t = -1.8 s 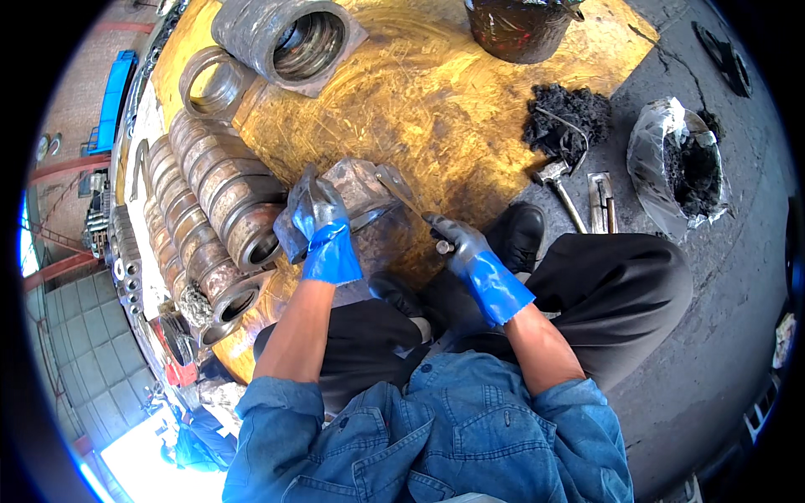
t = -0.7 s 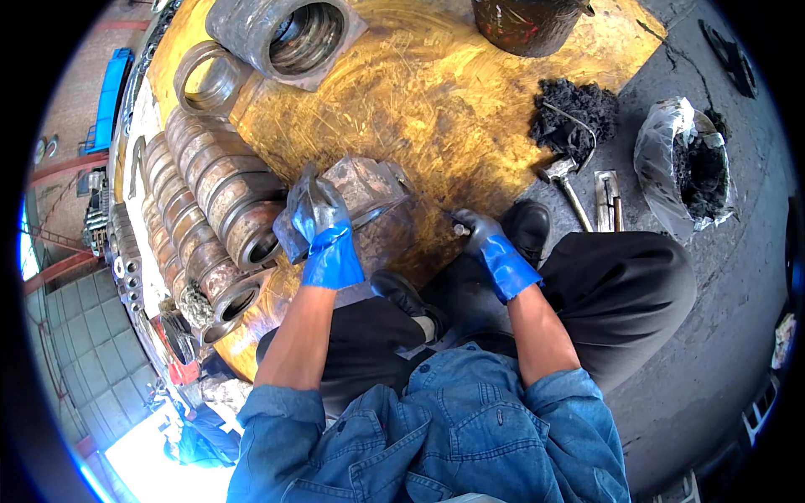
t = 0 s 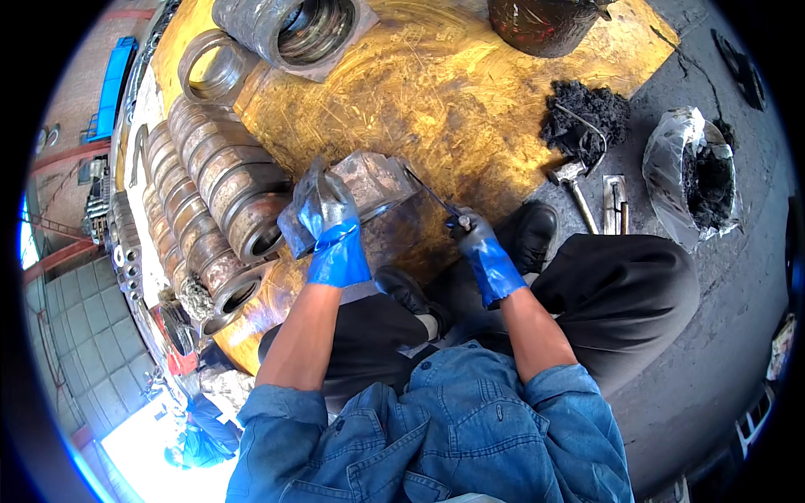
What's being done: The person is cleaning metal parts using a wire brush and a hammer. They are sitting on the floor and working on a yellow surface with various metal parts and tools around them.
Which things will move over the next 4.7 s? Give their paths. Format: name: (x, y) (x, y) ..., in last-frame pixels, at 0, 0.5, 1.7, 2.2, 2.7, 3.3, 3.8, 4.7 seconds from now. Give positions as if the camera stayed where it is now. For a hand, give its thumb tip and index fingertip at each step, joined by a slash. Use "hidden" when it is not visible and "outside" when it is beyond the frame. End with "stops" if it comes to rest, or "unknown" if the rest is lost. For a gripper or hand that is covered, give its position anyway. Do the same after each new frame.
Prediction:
flat metal scraper with cross-bolt handle: (438, 200) (439, 203) (447, 191) (603, 63) (717, 239) (655, 269) (733, 128) (425, 201)
rusty angular metal housing: (358, 194) (356, 196) (360, 196) (364, 194) (362, 201) (347, 205) (352, 204) (350, 199)
right hand: (449, 226)/(443, 213) (468, 230)/(447, 207) (453, 223)/(453, 195) (599, 184)/(622, 121) (712, 261)/(707, 246) (661, 292)/(653, 285) (733, 268)/(730, 229) (462, 234)/(437, 211)

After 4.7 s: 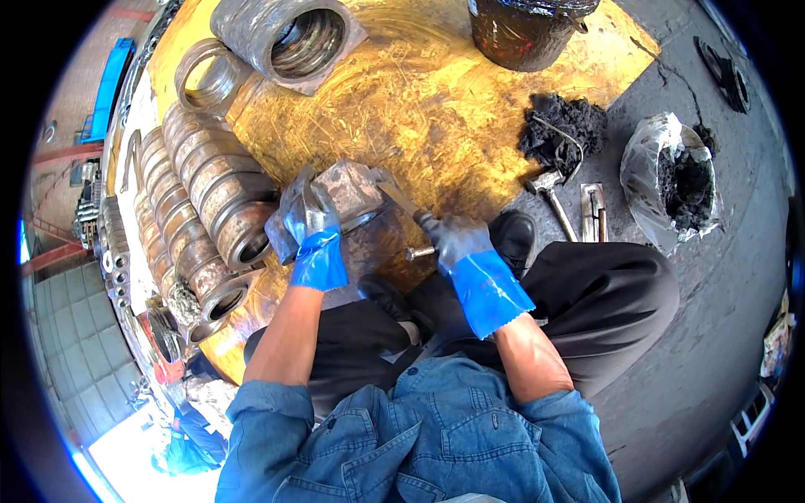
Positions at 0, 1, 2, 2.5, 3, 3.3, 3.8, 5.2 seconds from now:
flat metal scraper with cross-bolt handle: (410, 207) (410, 214) (409, 214) (410, 217) (424, 214) (448, 203) (432, 215) (422, 216)
right hand: (444, 239)/(422, 218) (425, 240)/(416, 218) (418, 234)/(415, 218) (419, 235)/(410, 232) (447, 233)/(436, 234) (462, 219)/(451, 219) (443, 228)/(434, 226) (433, 237)/(428, 238)

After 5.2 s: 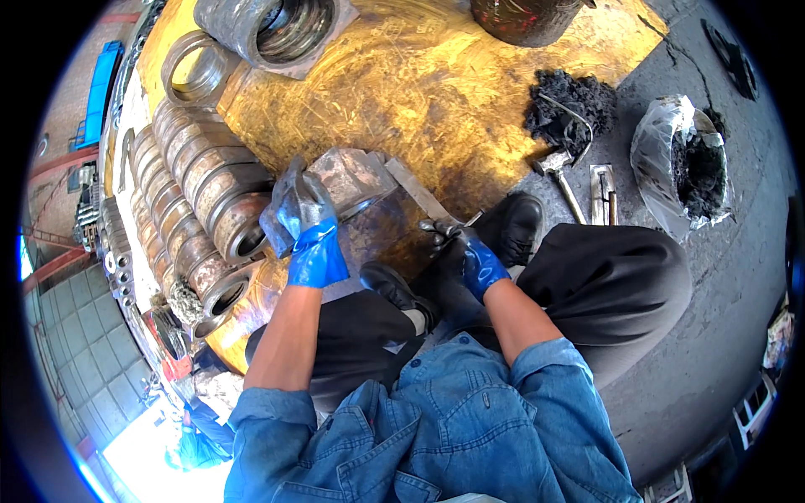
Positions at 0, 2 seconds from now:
flat metal scraper with cross-bolt handle: (425, 200) (638, 260)
left hand: (309, 174)/(298, 158) (287, 168)/(282, 155)
right hand: (437, 221)/(432, 223) (627, 263)/(616, 255)

